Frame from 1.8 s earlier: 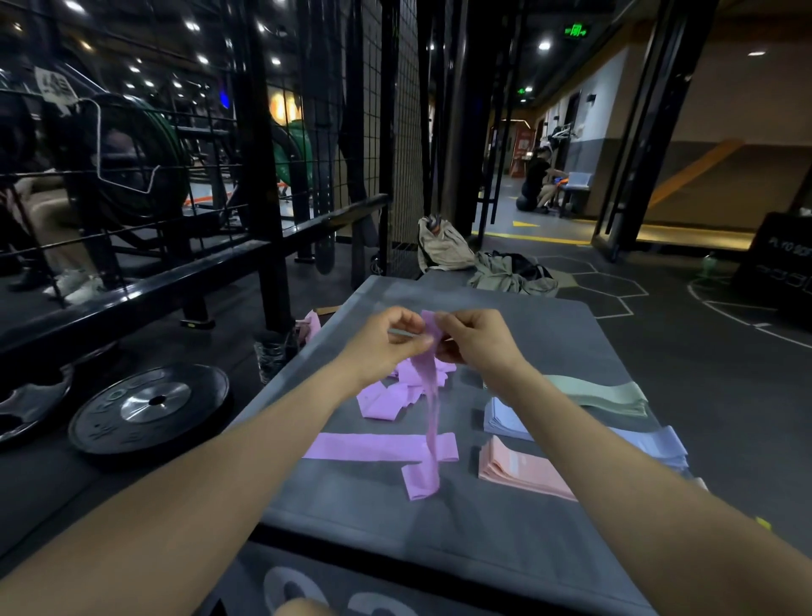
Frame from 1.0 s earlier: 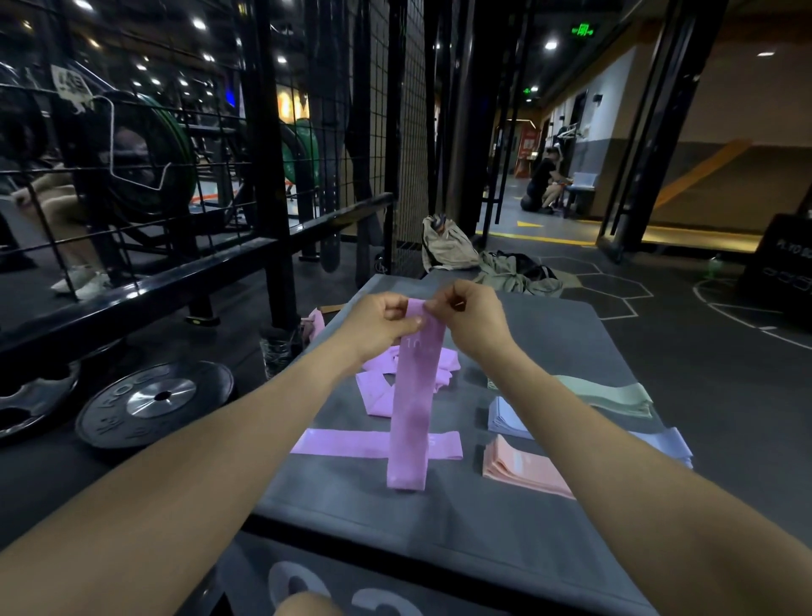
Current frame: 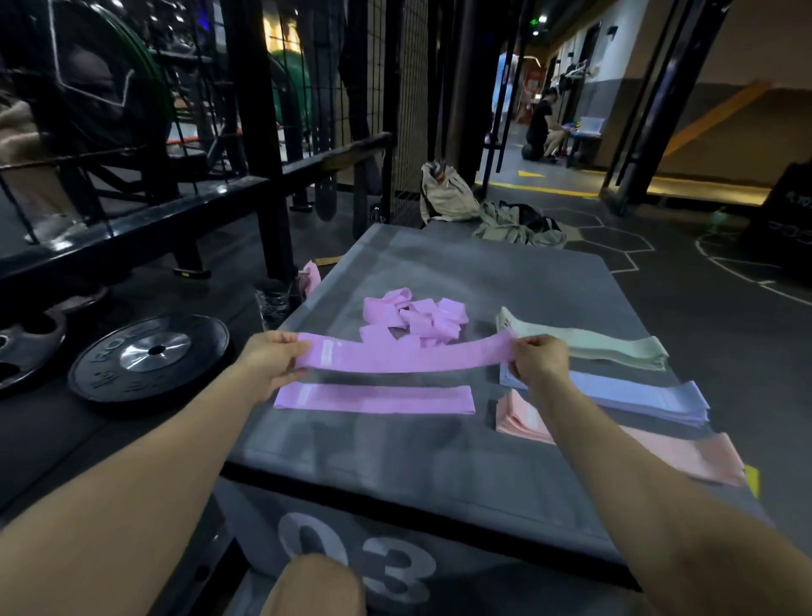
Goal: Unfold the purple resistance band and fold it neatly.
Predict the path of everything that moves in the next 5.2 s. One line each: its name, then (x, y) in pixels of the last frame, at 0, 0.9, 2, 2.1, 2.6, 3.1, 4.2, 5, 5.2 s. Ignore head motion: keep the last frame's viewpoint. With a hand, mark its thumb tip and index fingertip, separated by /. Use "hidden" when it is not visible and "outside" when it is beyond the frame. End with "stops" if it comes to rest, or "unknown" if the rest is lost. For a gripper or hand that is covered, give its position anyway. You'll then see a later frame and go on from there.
purple resistance band: (406, 357) (373, 398) stops
purple resistance band: (384, 335) (384, 335) (384, 335) (384, 335) (406, 334) (414, 304) (403, 324) (444, 341) (434, 337)
left hand: (309, 349)/(307, 346) (285, 384)/(280, 382) (371, 380)/(365, 365) (375, 375)/(369, 352) (389, 338)/(391, 336) (389, 253)/(393, 253) (394, 232)/(396, 240) (419, 251)/(424, 258) (416, 248)/(418, 248)
right hand: (514, 349)/(513, 356) (470, 383)/(482, 392) (412, 381)/(416, 363) (418, 369)/(414, 350) (417, 348)/(416, 337) (452, 261)/(451, 258) (410, 280)/(401, 285) (451, 254)/(435, 245) (454, 269)/(429, 251)

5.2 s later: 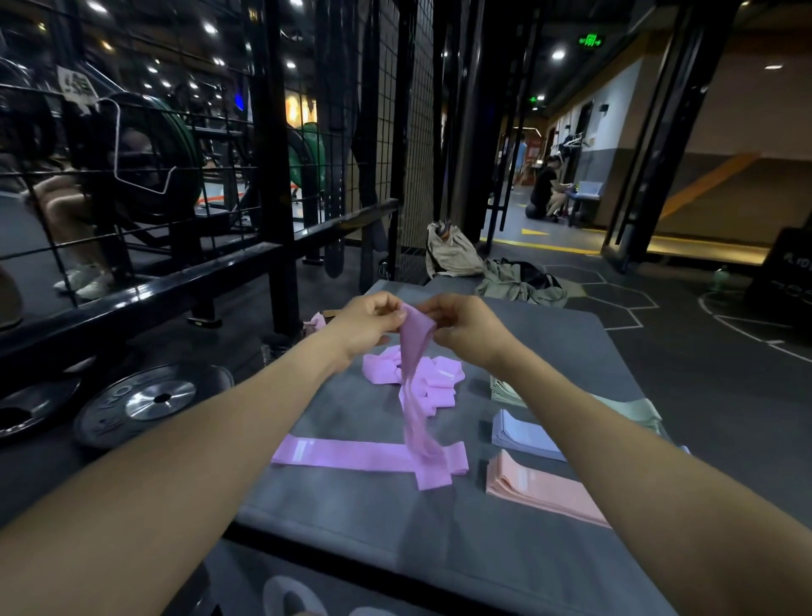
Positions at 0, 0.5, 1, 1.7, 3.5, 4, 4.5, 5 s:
purple resistance band: (416, 399) (406, 397) (405, 388) (401, 392) (373, 455) (373, 454) (369, 455) (376, 457)
left hand: (406, 314)/(407, 315) (405, 317)/(407, 314) (396, 307)/(406, 304) (403, 299)/(403, 314) (274, 441)/(270, 441) (270, 432)/(268, 443) (265, 440)/(261, 446) (332, 436)/(329, 410)
right hand: (439, 334)/(417, 318) (414, 319)/(422, 329) (426, 290)/(420, 300) (413, 299)/(417, 307) (451, 438)/(455, 440) (468, 441)/(473, 437) (471, 447)/(470, 437) (423, 446)/(426, 425)

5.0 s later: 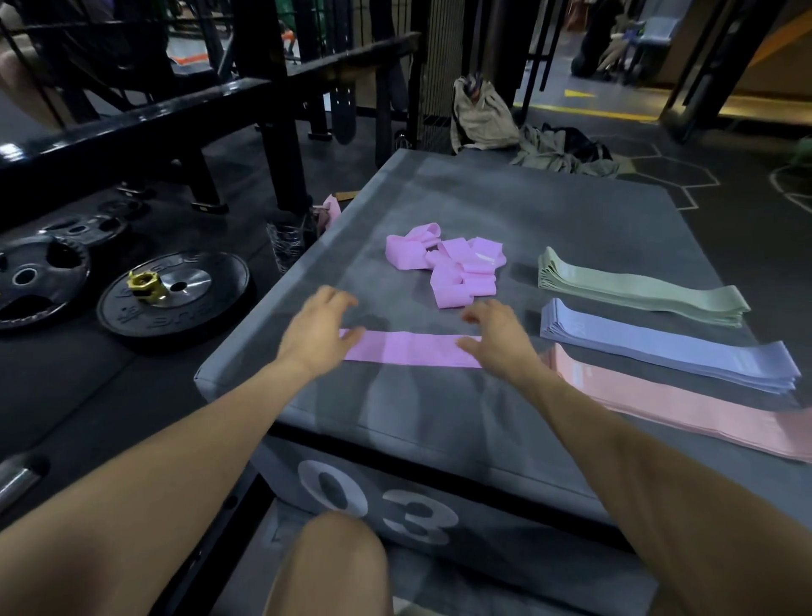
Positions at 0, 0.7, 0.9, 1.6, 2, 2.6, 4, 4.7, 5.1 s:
purple resistance band: (454, 286) (454, 286) (454, 286) (468, 227) (486, 190) (461, 200) (447, 234) (459, 242) (437, 286)
left hand: (356, 327)/(350, 298) (398, 334)/(395, 309) (417, 305)/(412, 285) (453, 216)/(446, 216) (478, 136)/(467, 143) (455, 60)/(456, 53) (444, 136)/(460, 122) (402, 308)/(386, 310) (331, 316)/(331, 319)
right hand: (461, 337)/(464, 314) (446, 328)/(452, 308) (466, 301)/(472, 283) (475, 207)/(480, 214) (491, 131)/(502, 133) (487, 75)/(507, 57) (462, 94)/(468, 129) (552, 147)/(553, 151) (554, 232)/(558, 240)

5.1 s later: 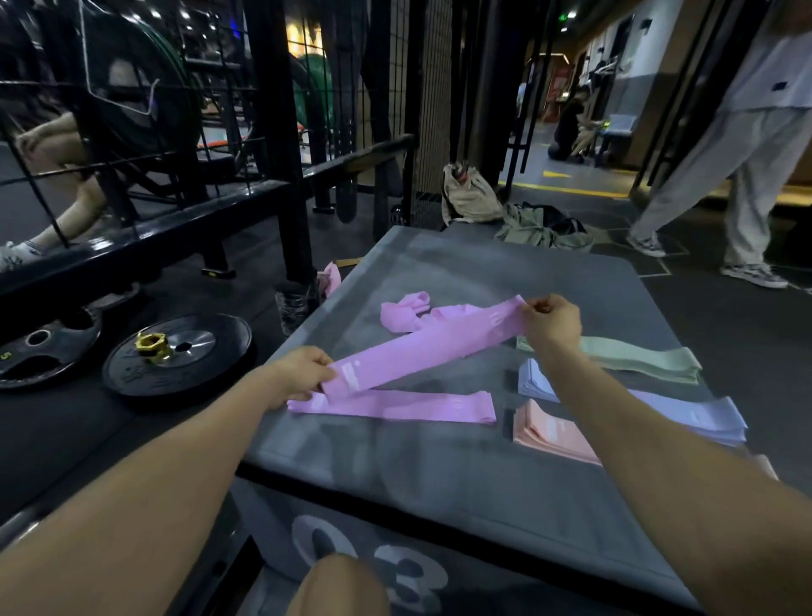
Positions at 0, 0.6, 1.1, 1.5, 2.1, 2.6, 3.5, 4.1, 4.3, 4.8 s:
purple resistance band: (425, 348) (394, 404) stops
purple resistance band: (464, 333) (464, 333) (464, 333) (464, 333) (464, 333) (464, 333) (464, 333) (444, 318) (456, 295) (448, 264)
left hand: (332, 375)/(332, 377) (305, 381)/(299, 378) (304, 391)/(299, 383) (314, 421)/(315, 371) (309, 417)/(318, 382) (373, 399)/(380, 376) (433, 365)/(432, 342) (427, 321)/(423, 302) (446, 292)/(437, 269) (456, 186)/(435, 178)
right hand: (520, 303)/(524, 310) (492, 382)/(498, 389) (498, 399)/(497, 390) (382, 417)/(387, 376) (366, 409)/(366, 379) (413, 413)/(413, 376) (460, 361)/(465, 340) (459, 306)/(460, 314) (459, 265)/(462, 275) (474, 167)/(481, 179)

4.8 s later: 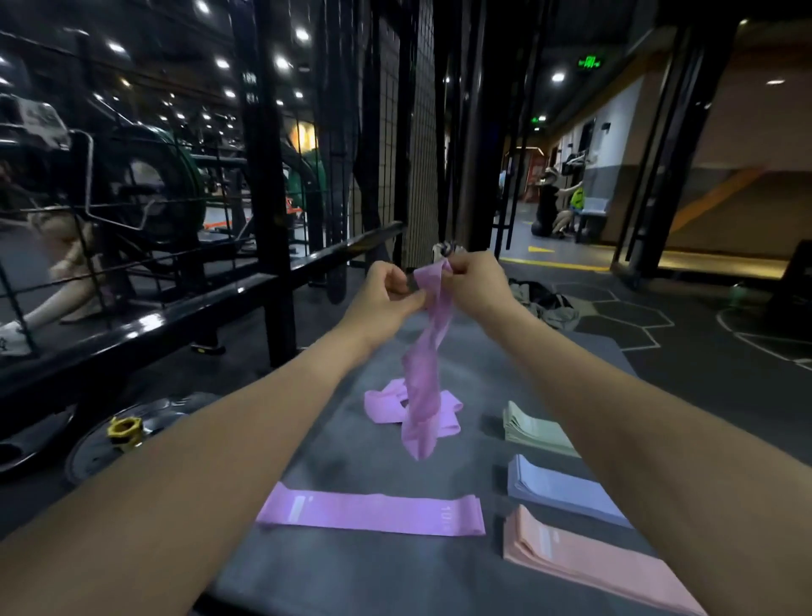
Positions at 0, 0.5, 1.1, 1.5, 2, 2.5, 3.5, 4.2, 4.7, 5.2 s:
purple resistance band: (425, 362) (423, 402) (408, 418) (405, 439) (413, 410) (409, 402) (453, 446) (413, 446) (407, 427) (414, 405)
left hand: (429, 291)/(408, 283) (388, 311)/(392, 320) (384, 339)/(378, 347) (417, 351)/(415, 352) (367, 391)/(354, 382) (307, 399)/(302, 402) (404, 391)/(400, 370) (407, 351)/(402, 342) (404, 330)/(411, 327) (429, 359)/(430, 347)
right hand: (445, 273)/(451, 286) (440, 331)/(435, 334) (445, 342)/(451, 348) (410, 377)/(412, 351) (488, 327)/(481, 326) (531, 365)/(525, 368) (470, 370)/(459, 370) (437, 378)/(419, 360) (420, 315)/(417, 332) (432, 307)/(432, 312)

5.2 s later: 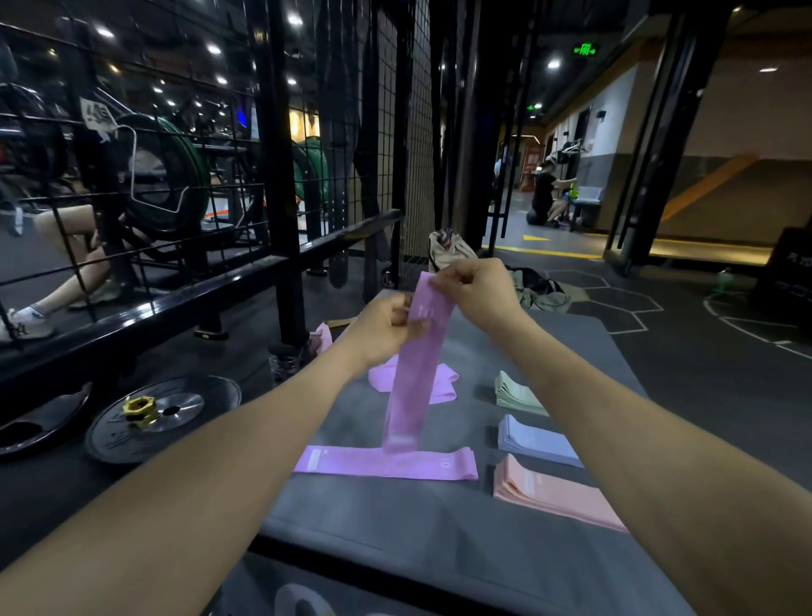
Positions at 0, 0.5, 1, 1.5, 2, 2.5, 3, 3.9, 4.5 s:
purple resistance band: (417, 363) (423, 389) (394, 430) (379, 464) (379, 463) (389, 467) stops
purple resistance band: (443, 384) (443, 384) (443, 384) (443, 384) (443, 384) (443, 384) (443, 384) (427, 393) (427, 381)
left hand: (431, 323)/(431, 313) (373, 417)/(360, 422) (313, 425)/(305, 425) (294, 432)/(287, 444) (294, 441)/(283, 456) (360, 474)/(364, 426) (363, 475)/(377, 441) (406, 384)/(410, 380) (426, 356)/(415, 352)
right hand: (433, 279)/(432, 284) (501, 329)/(504, 335) (481, 418)/(478, 425) (470, 443)/(481, 451) (476, 450)/(483, 452) (401, 483)/(403, 436) (407, 477)/(406, 447) (444, 380)/(433, 362) (436, 345)/(430, 349)

